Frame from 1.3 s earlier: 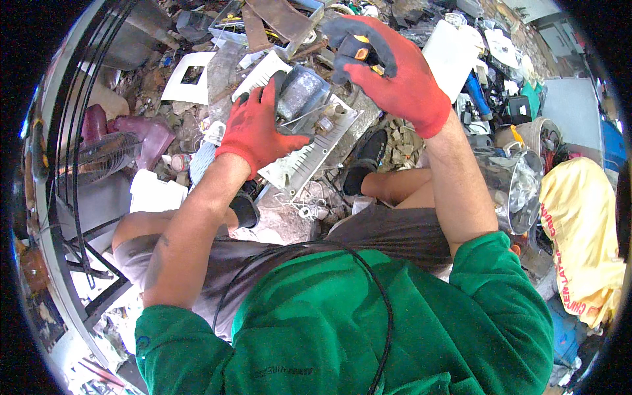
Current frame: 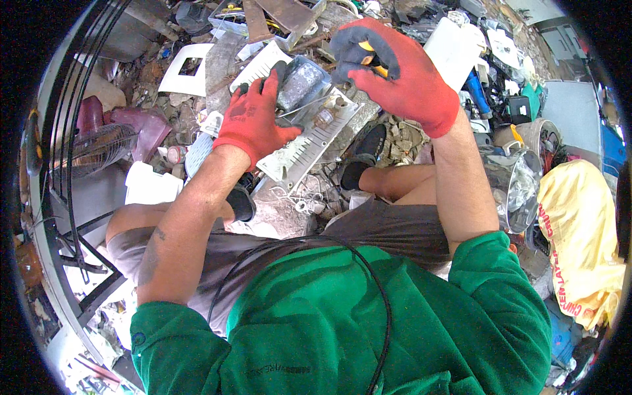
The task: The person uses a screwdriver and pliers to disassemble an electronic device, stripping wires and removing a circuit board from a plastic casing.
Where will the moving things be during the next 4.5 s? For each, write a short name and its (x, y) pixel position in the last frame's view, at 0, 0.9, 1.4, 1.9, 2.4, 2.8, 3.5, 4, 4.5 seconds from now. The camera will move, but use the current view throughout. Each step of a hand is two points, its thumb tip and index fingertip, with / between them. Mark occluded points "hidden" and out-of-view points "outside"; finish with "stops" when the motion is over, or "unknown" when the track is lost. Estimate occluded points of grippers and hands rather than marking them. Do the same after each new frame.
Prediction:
black and orange screwdriver: (359, 57) (341, 63) (342, 61) (324, 62) (340, 57) (334, 57) (337, 59) (364, 45) (370, 44)
right hand: (354, 73)/(340, 34) (360, 73)/(332, 21) (356, 69)/(328, 30) (335, 76)/(318, 30) (333, 73)/(323, 21) (345, 73)/(332, 16) (355, 75)/(337, 16) (387, 51)/outside (436, 38)/outside

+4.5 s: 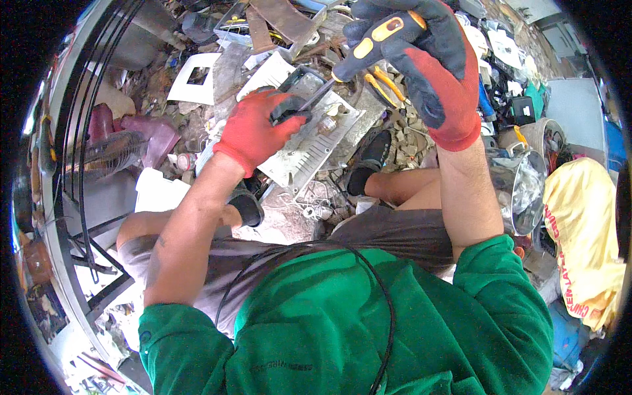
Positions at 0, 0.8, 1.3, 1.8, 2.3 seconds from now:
black and orange screwdriver: (360, 54) (300, 44) (262, 68) (242, 81) (246, 83)
white plastic casing with motor: (301, 122) (295, 119) (288, 120) (278, 126) (278, 126)
left hand: (302, 124)/(290, 99) (263, 140)/(236, 96) (273, 143)/(243, 100) (269, 143)/(260, 104) (269, 143)/(260, 104)
right hand: (420, 44)/outside (345, 38)/outside (283, 62)/(269, 37) (261, 78)/(245, 51) (267, 77)/(249, 53)

